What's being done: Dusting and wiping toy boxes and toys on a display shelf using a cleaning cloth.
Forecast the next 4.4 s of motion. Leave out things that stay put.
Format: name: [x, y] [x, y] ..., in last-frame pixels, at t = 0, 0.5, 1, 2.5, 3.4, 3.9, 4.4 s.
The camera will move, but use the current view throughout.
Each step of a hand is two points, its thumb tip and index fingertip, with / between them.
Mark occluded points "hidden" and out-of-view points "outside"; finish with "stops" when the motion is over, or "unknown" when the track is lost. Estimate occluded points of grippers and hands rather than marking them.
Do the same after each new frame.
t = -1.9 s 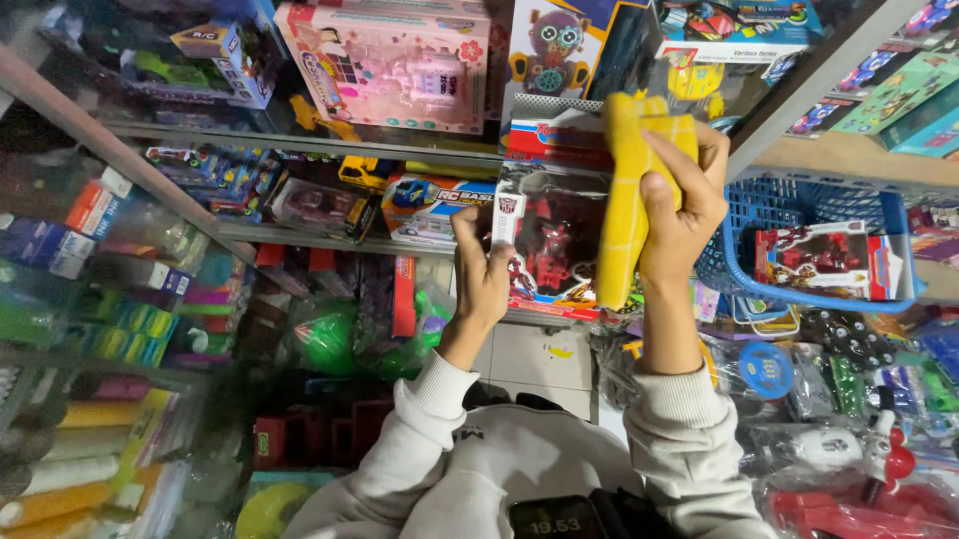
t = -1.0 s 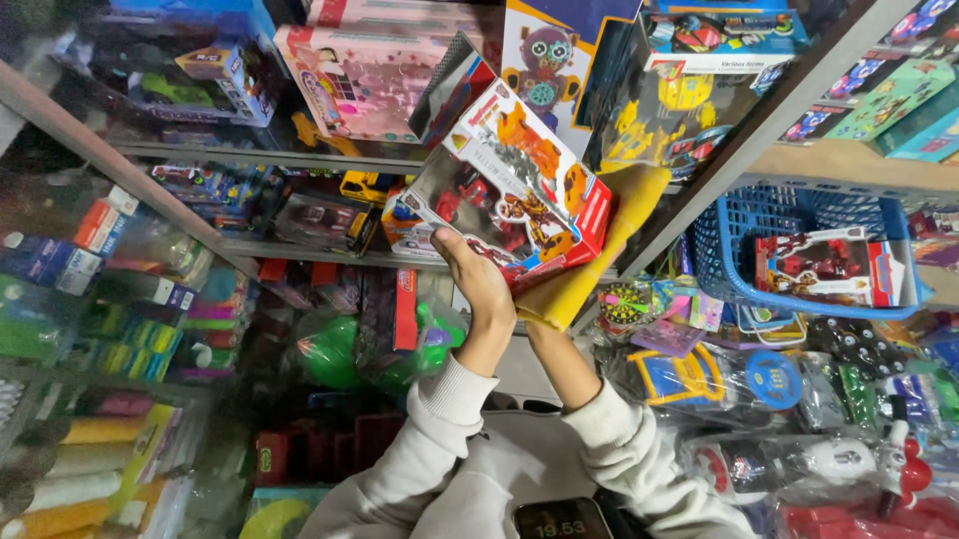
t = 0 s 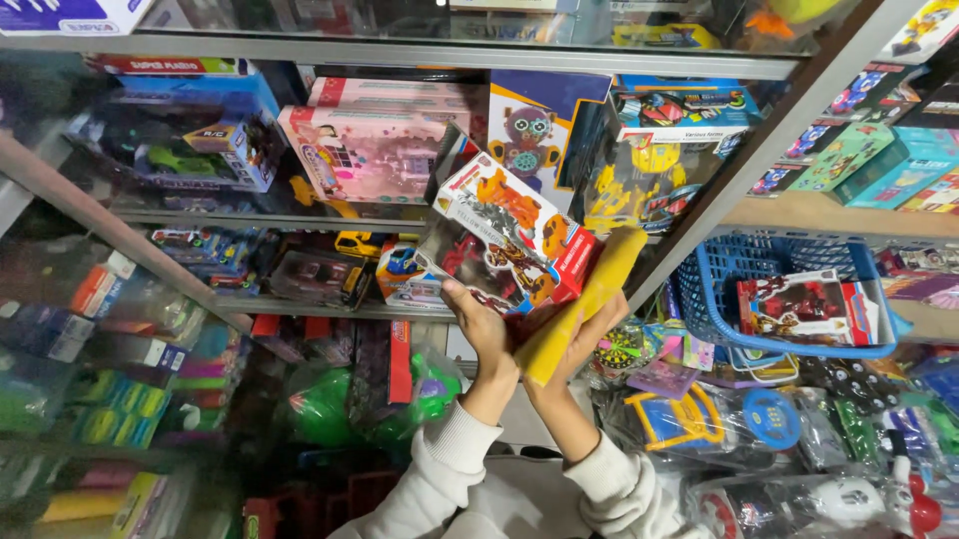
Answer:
yellow checked cleaning cloth: [584, 305] [622, 265] [627, 305] [550, 358] [575, 341] [562, 281] [566, 274]
red Transformers robot toy box: [506, 237] [519, 254] [507, 251] [495, 268] [500, 297] [494, 350] [477, 331]
left hand: [443, 284]/[451, 265] [444, 293]/[461, 267] [444, 303]/[433, 295] [450, 288]/[452, 271] [451, 291]/[445, 255] [489, 348]/[457, 266] [479, 354]/[444, 268]
right hand: [574, 304]/[601, 281] [580, 281]/[571, 255] [624, 288]/[629, 264] [581, 326]/[554, 308] [562, 300]/[554, 275] [562, 243]/[590, 198] [545, 241]/[547, 189]

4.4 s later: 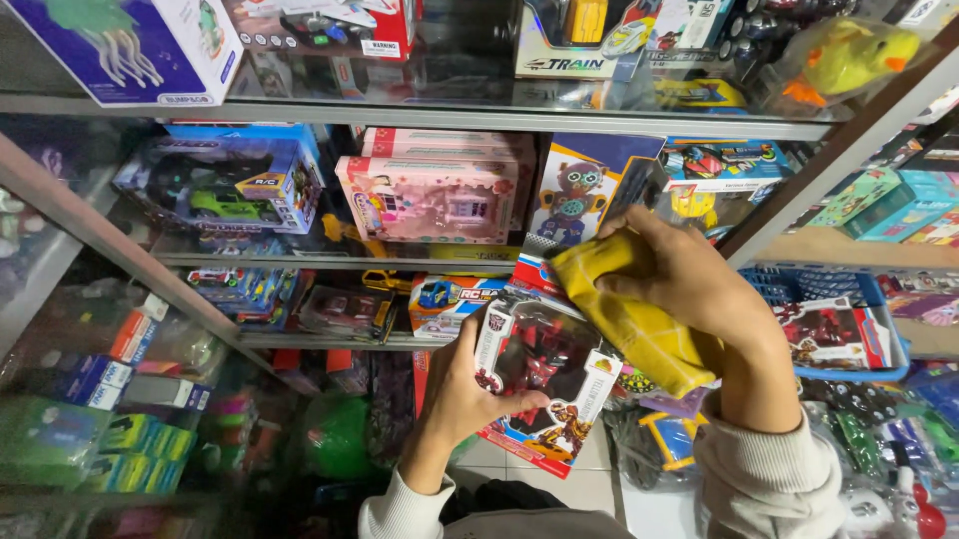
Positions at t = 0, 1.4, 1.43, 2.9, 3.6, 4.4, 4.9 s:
yellow checked cleaning cloth: [629, 317] [622, 348] [617, 359] [590, 292] [566, 321] [576, 350] [565, 326]
red Transformers robot toy box: [542, 374] [537, 302] [533, 302] [513, 305] [519, 325] [486, 301] [482, 316]
left hand: [548, 398]/[504, 311] [483, 307]/[490, 287] [479, 308]/[481, 288] [549, 361]/[486, 313] [551, 377]/[500, 316] [446, 319]/[437, 293] [424, 324]/[441, 321]
right hand: [607, 286]/[607, 236] [571, 365]/[571, 318] [586, 354]/[568, 315] [579, 302]/[604, 270] [552, 320]/[555, 285] [582, 345]/[572, 303] [568, 321]/[563, 289]

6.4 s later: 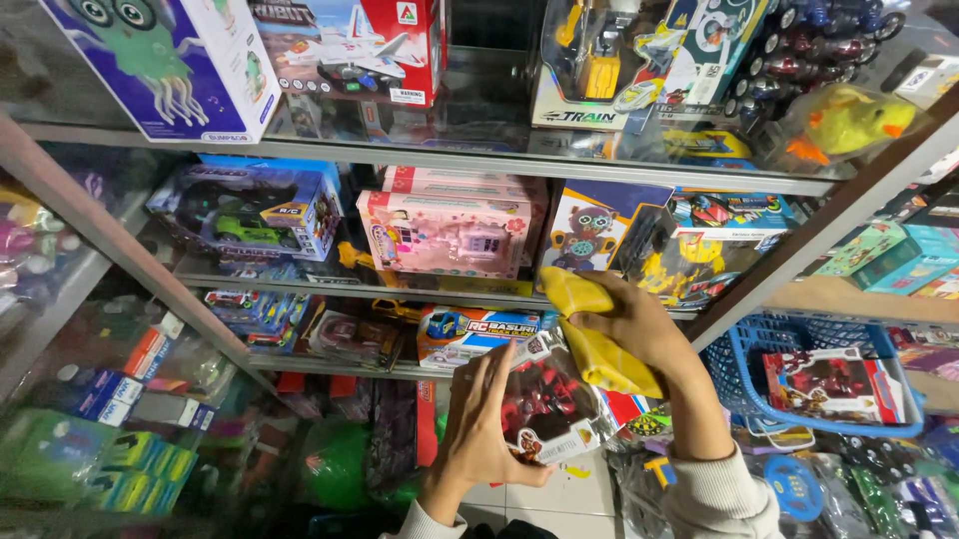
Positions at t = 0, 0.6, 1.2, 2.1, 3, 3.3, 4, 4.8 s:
yellow checked cleaning cloth: [596, 338] [613, 359] [579, 361] [562, 367] [575, 355] [573, 353] [585, 341] [578, 323]
red Transformers robot toy box: [557, 397] [536, 365] [531, 351] [511, 390] [532, 366] [527, 363] [509, 357] [534, 418]
left hand: [551, 463]/[505, 341] [544, 407]/[479, 315] [539, 386]/[479, 315] [476, 402]/[511, 375] [483, 358]/[487, 340] [506, 366]/[491, 335] [458, 360]/[483, 342] [510, 425]/[521, 362]
right hand: [576, 322]/[583, 277] [613, 338]/[631, 290] [584, 370]/[608, 326] [561, 367]/[572, 332] [575, 354]/[604, 313] [575, 344]/[586, 311] [581, 324]/[572, 293] [581, 313]/[573, 300]

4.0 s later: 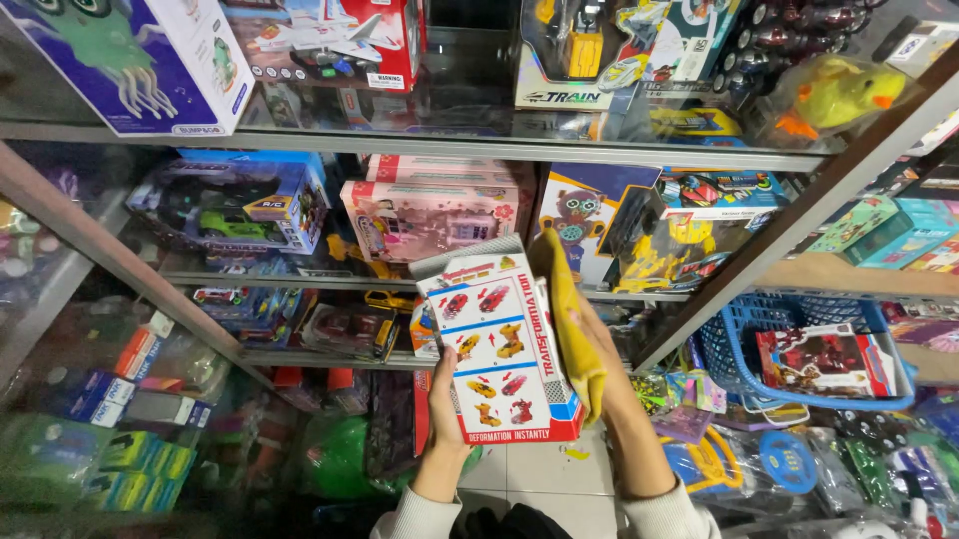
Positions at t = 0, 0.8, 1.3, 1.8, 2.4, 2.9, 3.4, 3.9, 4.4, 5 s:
yellow checked cleaning cloth: [572, 329] [564, 311] [552, 361] [552, 320] [588, 318] [562, 349] [644, 352] [612, 315] [561, 225] [511, 155]
red Transformers robot toy box: [498, 347] [522, 407] [513, 421] [493, 372] [474, 339] [468, 325] [524, 328] [523, 260] [493, 90] [473, 19]
left hand: [446, 351]/[471, 333] [498, 413]/[510, 352] [485, 402]/[519, 354] [456, 362]/[492, 337] [434, 353]/[474, 311] [428, 347]/[477, 306] [458, 341]/[503, 325] [514, 311]/[443, 231] [466, 165]/[419, 88] [436, 86]/[404, 20]
right hand: [568, 312]/[559, 282] [566, 300]/[558, 288] [536, 338]/[525, 316] [562, 311]/[560, 285] [591, 328]/[602, 307] [553, 377]/[584, 347] [644, 367]/[660, 331] [619, 307]/[646, 258] [559, 209]/[578, 135] [508, 136]/[544, 70]

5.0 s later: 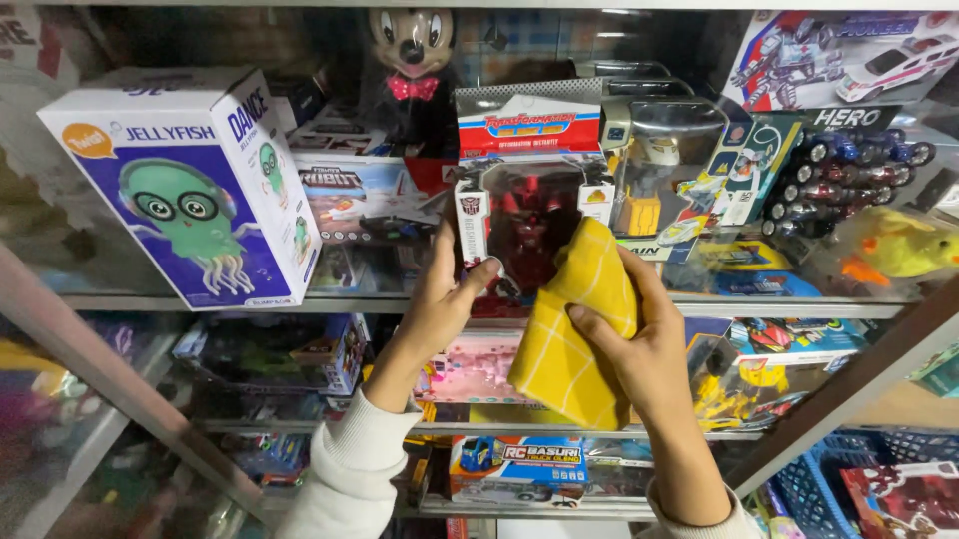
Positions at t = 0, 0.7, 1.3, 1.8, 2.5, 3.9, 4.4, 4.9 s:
yellow checked cleaning cloth: [575, 329] [542, 335] [550, 335] [550, 327] [543, 326] [540, 285] [528, 278] [530, 266]
red Transformers robot toy box: [530, 202] [528, 177] [520, 161] [520, 147] [518, 156] [516, 140] [521, 139] [521, 132]
left hand: [496, 261]/[464, 201] [475, 257]/[516, 173] [497, 186]/[546, 136] [515, 174]/[549, 119] [514, 173]/[532, 127] [484, 175]/[487, 125] [487, 178]/[491, 126] [488, 154]/[503, 103]
right hand: [572, 313]/[604, 248] [535, 318]/[554, 254] [534, 316]/[555, 254] [530, 302]/[552, 242] [520, 307]/[530, 249] [508, 261]/[545, 173] [505, 248]/[572, 148] [511, 230]/[571, 144]

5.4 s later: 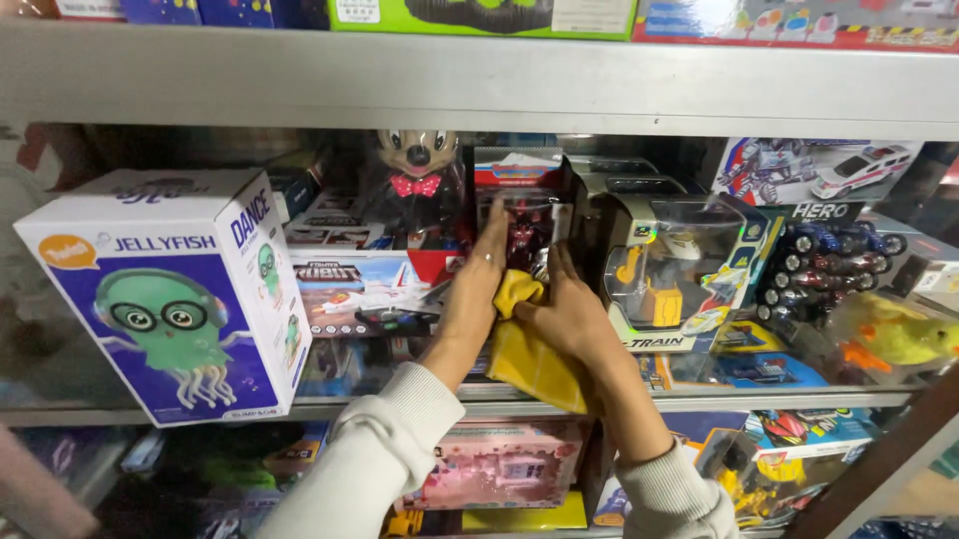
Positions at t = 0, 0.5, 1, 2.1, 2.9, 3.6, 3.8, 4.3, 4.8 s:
yellow checked cleaning cloth: [533, 352] [537, 340] [529, 332] [714, 387] [806, 483] outside outside outside outside
left hand: [482, 266]/[504, 211] [481, 269]/[494, 227] [473, 271]/[478, 233] [617, 368]/[554, 302] [752, 516]/[732, 445] outside outside outside outside
right hand: [522, 305]/[562, 241] [519, 300]/[522, 281] [509, 293]/[534, 245] [729, 346]/[740, 302] [839, 476]/[838, 435] outside outside outside outside

